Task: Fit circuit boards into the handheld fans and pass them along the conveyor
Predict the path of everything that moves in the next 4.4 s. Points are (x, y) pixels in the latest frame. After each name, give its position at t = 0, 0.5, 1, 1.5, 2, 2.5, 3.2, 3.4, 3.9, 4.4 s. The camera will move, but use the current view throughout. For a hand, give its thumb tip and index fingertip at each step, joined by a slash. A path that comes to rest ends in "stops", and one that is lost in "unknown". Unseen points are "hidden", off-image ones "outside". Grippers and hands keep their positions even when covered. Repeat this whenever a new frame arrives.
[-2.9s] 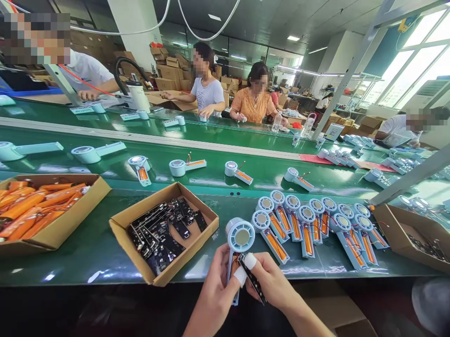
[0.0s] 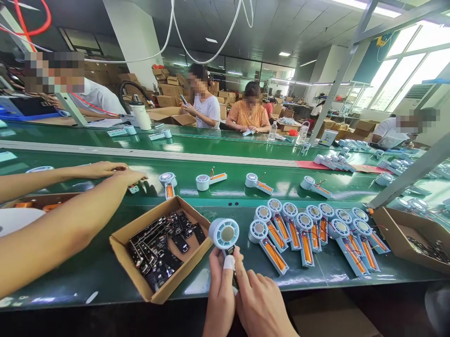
light blue handheld fan: (226, 247) (233, 241) (230, 232) stops
black circuit board: (231, 260) (238, 251) (216, 251) stops
light blue handheld fan: (266, 244) (266, 244) (265, 244) (266, 246) (265, 244) (261, 255) (262, 253) (262, 254) (261, 254) (262, 257)
black circuit board: hidden hidden hidden (188, 234) (250, 266) (232, 278) (240, 270) (239, 268) (244, 272) (241, 273)
left hand: (228, 253)/(226, 244) (209, 249)/(220, 251) (174, 228)/(181, 230) (167, 233)/(161, 231) (260, 264)/(256, 264) (236, 280)/(235, 274) (257, 260)/(249, 276) (254, 258)/(245, 278) (248, 271)/(246, 292) (234, 280)/(244, 286)
right hand: (240, 278)/(234, 247) (246, 263)/(242, 238) (277, 254)/(271, 242) (276, 259)/(269, 250) (272, 249)/(264, 249) (260, 271)/(246, 269) (263, 270)/(249, 256) (262, 270)/(249, 270) (258, 266)/(252, 275) (255, 268)/(249, 276)

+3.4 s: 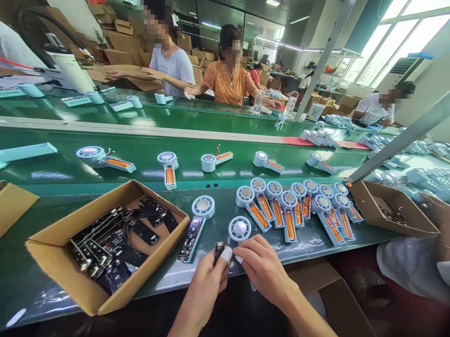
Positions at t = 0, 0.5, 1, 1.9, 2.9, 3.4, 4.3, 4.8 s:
light blue handheld fan: (243, 241) (241, 241) (242, 245) (237, 252) stops
black circuit board: (219, 255) (225, 257) (222, 257) (217, 258) (220, 257) (216, 269) (208, 265) (217, 260)
left hand: (235, 244)/(226, 263) (228, 256)/(227, 277) (215, 265)/(226, 269) (214, 266)/(219, 249) (223, 257)/(229, 256) (221, 265)/(224, 251) (219, 261)/(227, 252) (214, 264)/(227, 244)
right hand: (244, 254)/(230, 255) (240, 250)/(234, 259) (237, 252)/(231, 260) (249, 245)/(243, 243) (235, 252)/(223, 255) (235, 251)/(225, 256) (233, 248)/(221, 250) (245, 252)/(237, 251)

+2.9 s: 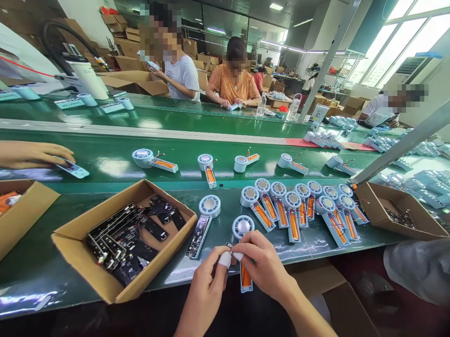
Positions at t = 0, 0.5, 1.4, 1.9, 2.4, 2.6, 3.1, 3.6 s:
black circuit board: (226, 255) (222, 266) (215, 262) (223, 257) (222, 258) (223, 260) (230, 257) (221, 263)
left hand: (229, 255)/(235, 254) (227, 262)/(229, 249) (226, 258)/(233, 250) (221, 261)/(233, 242) (221, 258)/(228, 236) (224, 258)/(229, 247) (227, 270)/(232, 251) (226, 262)/(235, 252)
right hand: (241, 250)/(229, 253) (241, 249)/(231, 253) (238, 246)/(227, 248) (250, 250)/(242, 249) (244, 248)/(237, 249) (245, 248)/(233, 248) (241, 252)/(233, 256) (241, 249)/(229, 246)

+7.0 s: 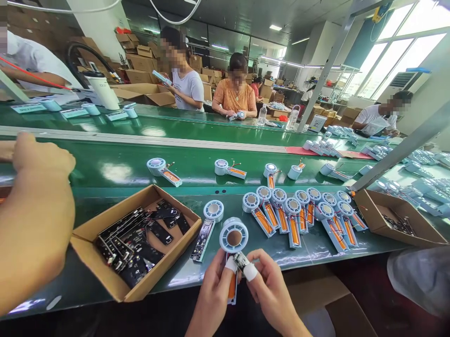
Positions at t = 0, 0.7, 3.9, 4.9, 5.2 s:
light blue handheld fan: (209, 226) (209, 226) (211, 147) (237, 158) (237, 158)
light blue handheld fan: hidden (232, 255) (218, 150) (247, 157) (247, 157)
black circuit board: (243, 265) (243, 276) hidden hidden hidden
light blue handheld fan: (258, 213) (258, 213) (258, 213) (232, 235) (233, 237)
right hand: (244, 264)/(244, 272) (254, 289)/(249, 263) (217, 162)/(221, 157) (236, 243)/(237, 246) (245, 258)/(244, 240)

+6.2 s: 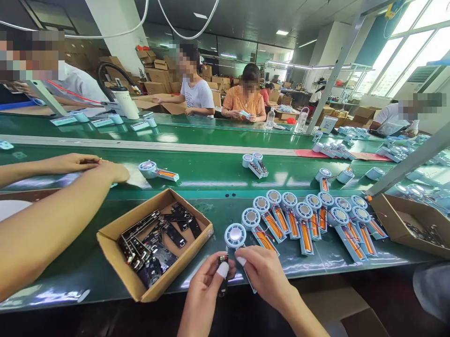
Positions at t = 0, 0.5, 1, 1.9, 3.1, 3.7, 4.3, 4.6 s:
light blue handheld fan: (240, 250) (240, 250) (240, 252) (238, 256) (236, 255) (236, 255) (232, 258) (232, 258)
black circuit board: (224, 273) (216, 269) (218, 263) (221, 268) (224, 265) (221, 263) (212, 267) (216, 264)
left hand: (227, 261)/(226, 253) (228, 268)/(227, 259) (233, 257)/(231, 265) (225, 269)/(229, 282) (219, 269)/(227, 277) (217, 270)/(227, 265) (207, 275)/(214, 263) (209, 279)/(222, 274)
right hand: (242, 256)/(230, 256) (245, 261)/(229, 243) (235, 275)/(229, 256) (235, 262)/(226, 265) (234, 259)/(225, 261) (245, 265)/(235, 253) (255, 271)/(230, 264) (238, 272)/(227, 280)

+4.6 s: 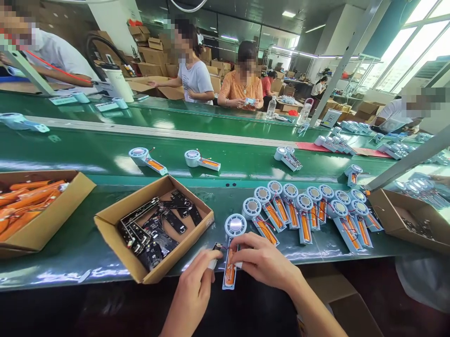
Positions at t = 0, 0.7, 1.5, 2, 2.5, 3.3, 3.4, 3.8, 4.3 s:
black circuit board: (217, 250) (216, 253) (217, 256) (217, 259) (211, 267) (212, 262) (212, 263) (207, 269) (210, 267)
left hand: (211, 264)/(224, 260) (217, 263)/(226, 259) (220, 255)/(226, 260) (218, 259)/(220, 249) (217, 265)/(222, 251) (212, 269)/(217, 248) (213, 270)/(221, 251) (202, 279)/(226, 258) (213, 268)/(220, 257)
right hand: (240, 258)/(228, 266) (247, 260)/(231, 269) (233, 252)/(219, 253) (234, 249)/(225, 254) (234, 247)/(230, 258) (244, 251)/(235, 243) (236, 258)/(224, 247) (228, 247)/(222, 249) (233, 255)/(221, 258)

